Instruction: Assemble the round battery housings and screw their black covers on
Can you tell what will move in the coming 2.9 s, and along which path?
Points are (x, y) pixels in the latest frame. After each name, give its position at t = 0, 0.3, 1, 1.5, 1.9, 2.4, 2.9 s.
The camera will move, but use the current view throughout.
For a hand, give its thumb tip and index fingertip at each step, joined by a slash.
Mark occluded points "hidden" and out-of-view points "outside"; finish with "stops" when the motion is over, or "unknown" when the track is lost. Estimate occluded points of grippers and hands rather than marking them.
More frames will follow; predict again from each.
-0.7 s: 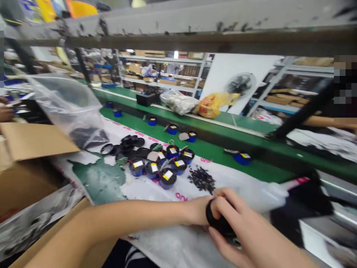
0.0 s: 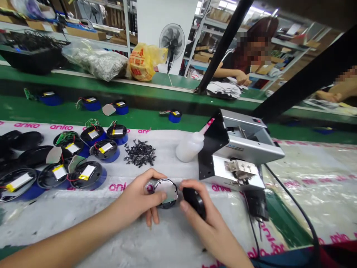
round black cover: (194, 202) (195, 196) (185, 196) (177, 196) (163, 194) (161, 193) (166, 195)
round blue battery housing: (165, 193) (165, 192) (164, 193) (162, 193) (151, 190) (150, 192) (157, 191)
left hand: (172, 192)/(166, 182) (171, 192)/(165, 182) (169, 192)/(164, 183) (168, 191)/(163, 182) (156, 192)/(161, 183) (154, 204)/(165, 184) (173, 190)/(172, 185)
right hand: (184, 199)/(182, 185) (194, 208)/(195, 184) (190, 208)/(179, 196) (179, 208)/(172, 186) (170, 205)/(154, 180) (164, 205)/(152, 180) (277, 172)/(296, 162)

